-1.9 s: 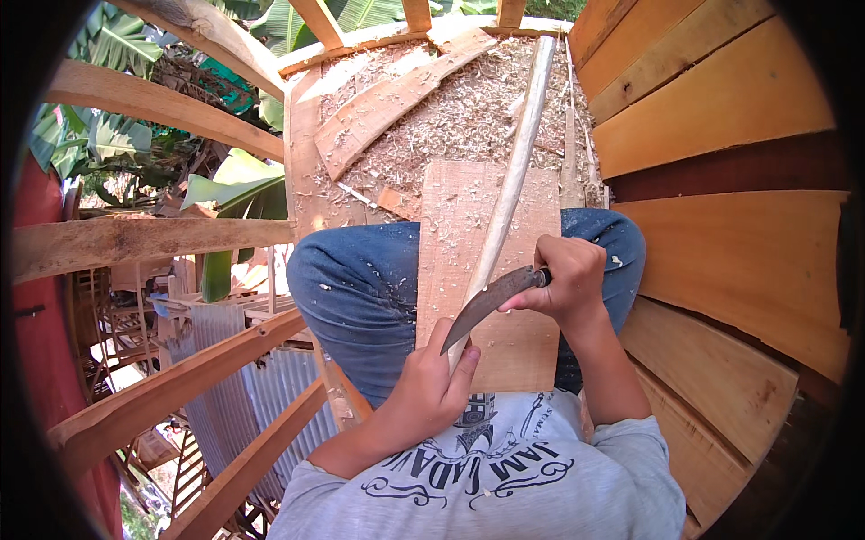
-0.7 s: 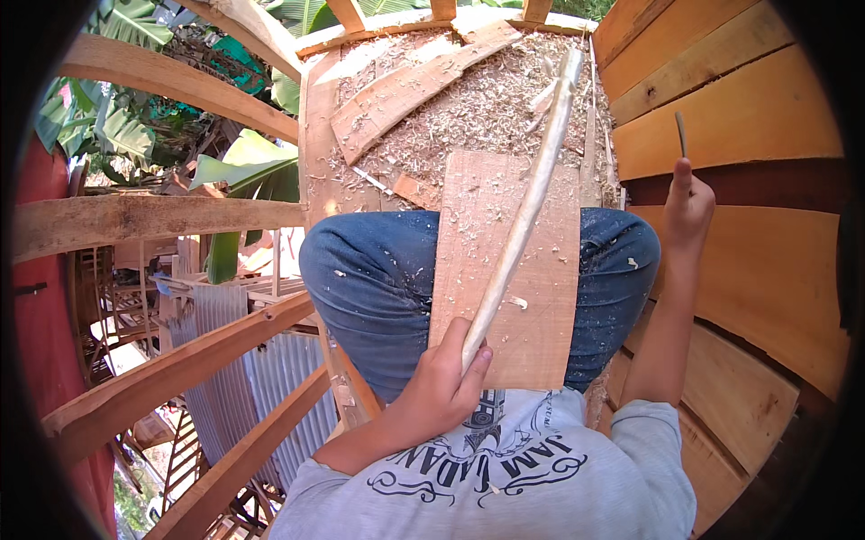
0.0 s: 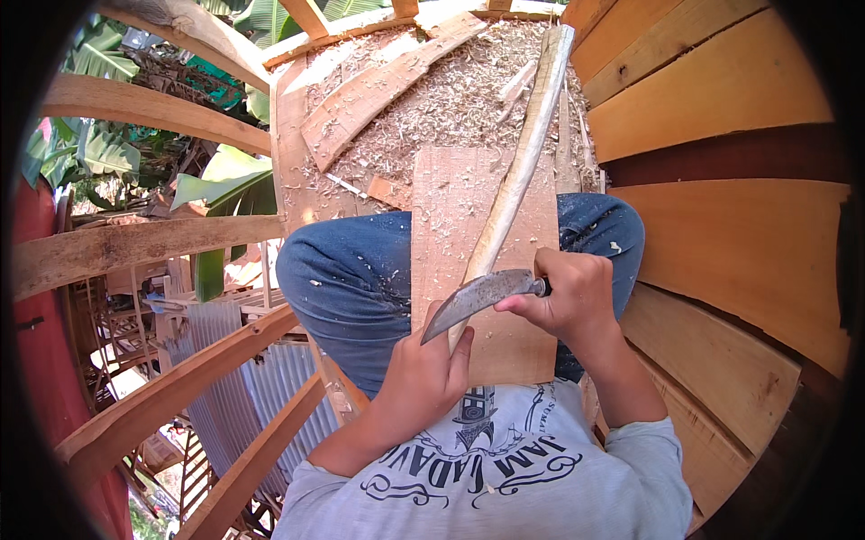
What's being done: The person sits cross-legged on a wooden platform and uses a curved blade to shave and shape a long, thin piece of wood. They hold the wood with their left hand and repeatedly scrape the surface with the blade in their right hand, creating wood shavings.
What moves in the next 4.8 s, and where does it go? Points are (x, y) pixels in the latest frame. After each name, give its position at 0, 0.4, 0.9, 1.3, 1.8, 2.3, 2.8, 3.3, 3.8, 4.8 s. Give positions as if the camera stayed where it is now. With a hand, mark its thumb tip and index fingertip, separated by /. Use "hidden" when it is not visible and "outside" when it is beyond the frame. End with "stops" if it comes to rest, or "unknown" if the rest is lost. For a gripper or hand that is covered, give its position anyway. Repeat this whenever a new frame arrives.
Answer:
long thin pale wooden stick: (516, 186) (546, 237) (501, 214) (456, 199) (448, 184) (454, 178) stops
curved knife with dark handle: (500, 285) (654, 127) (542, 169) (624, 129) (440, 233) (459, 213) (467, 191) (465, 186) (459, 194) (406, 282)
left hand: (466, 328)/(452, 313) (472, 353)/(463, 339) (469, 341)/(456, 329) (435, 334)/(430, 330) (411, 307)/(412, 305) (412, 309)/(415, 303) stops
right hand: (494, 299)/(557, 280) (626, 142)/(643, 186) (533, 185)/(585, 196) (617, 142)/(628, 186) (470, 242)/(485, 232) (478, 241)/(485, 221) (479, 227)/(490, 211) (476, 227)/(484, 215) (468, 232)/(480, 224) (449, 232)/(466, 227)

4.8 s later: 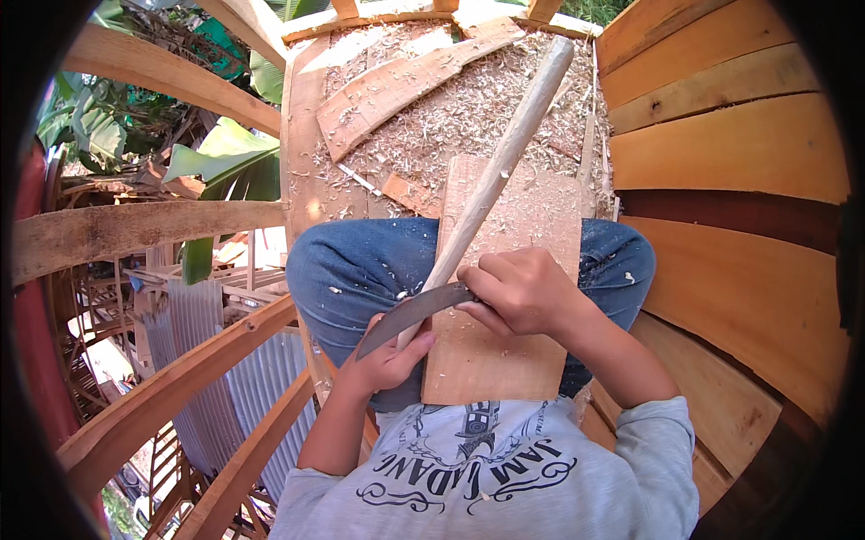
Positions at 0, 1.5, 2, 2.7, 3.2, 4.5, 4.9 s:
long thin pale wooden stick: (487, 192) (460, 180) (442, 182) (439, 190) (483, 212) (487, 201) (492, 208)
curved knife with dark handle: (432, 301) (501, 151) (487, 152) (478, 213) (496, 225) (530, 183) (460, 280)
left hand: (432, 332)/(427, 321) (427, 330)/(424, 313) (422, 332)/(417, 319) (403, 340)/(419, 334) (412, 340)/(418, 328) (425, 348)/(412, 339) (425, 350)/(412, 339)
right hand: (483, 253)/(500, 249) (505, 198)/(521, 194) (481, 220)/(499, 212) (517, 297)/(503, 255) (517, 303)/(510, 265) (538, 282)/(537, 244) (537, 282)/(526, 246)

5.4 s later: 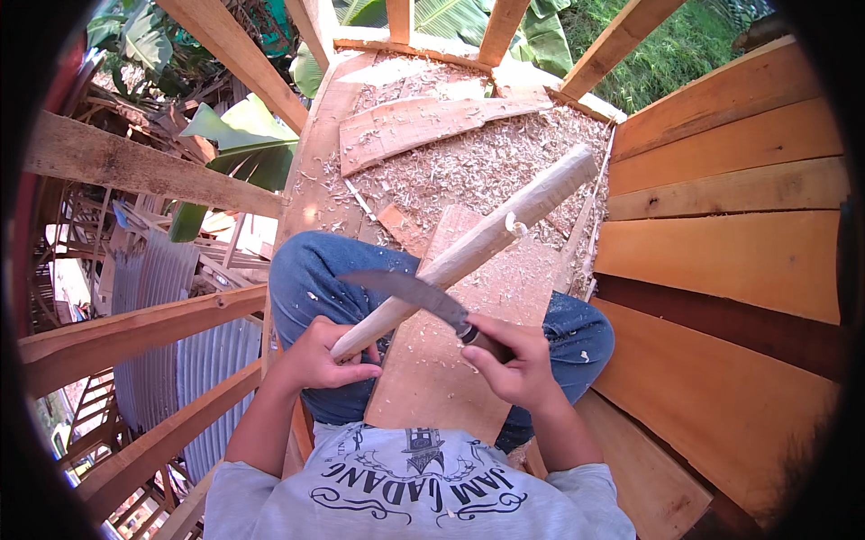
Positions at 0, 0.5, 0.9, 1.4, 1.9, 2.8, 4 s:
long thin pale wooden stick: (470, 252) (455, 246) (461, 246) (470, 264) (457, 250) (457, 233) (443, 229)
curved knife with dark handle: (435, 301) (631, 275) (452, 290) (593, 211) (498, 237) (452, 264) (503, 192)
left hand: (377, 374)/(367, 360) (376, 370)/(365, 358) (370, 349)/(366, 351) (371, 352)/(368, 353) (372, 345)/(369, 346) (371, 339)/(371, 341) (371, 336)/(370, 341)
right hand: (487, 344)/(487, 307) (590, 310)/(583, 298) (464, 317)/(486, 317) (567, 238)/(586, 269) (486, 261)/(532, 278) (469, 265)/(509, 283) (467, 242)/(500, 252)

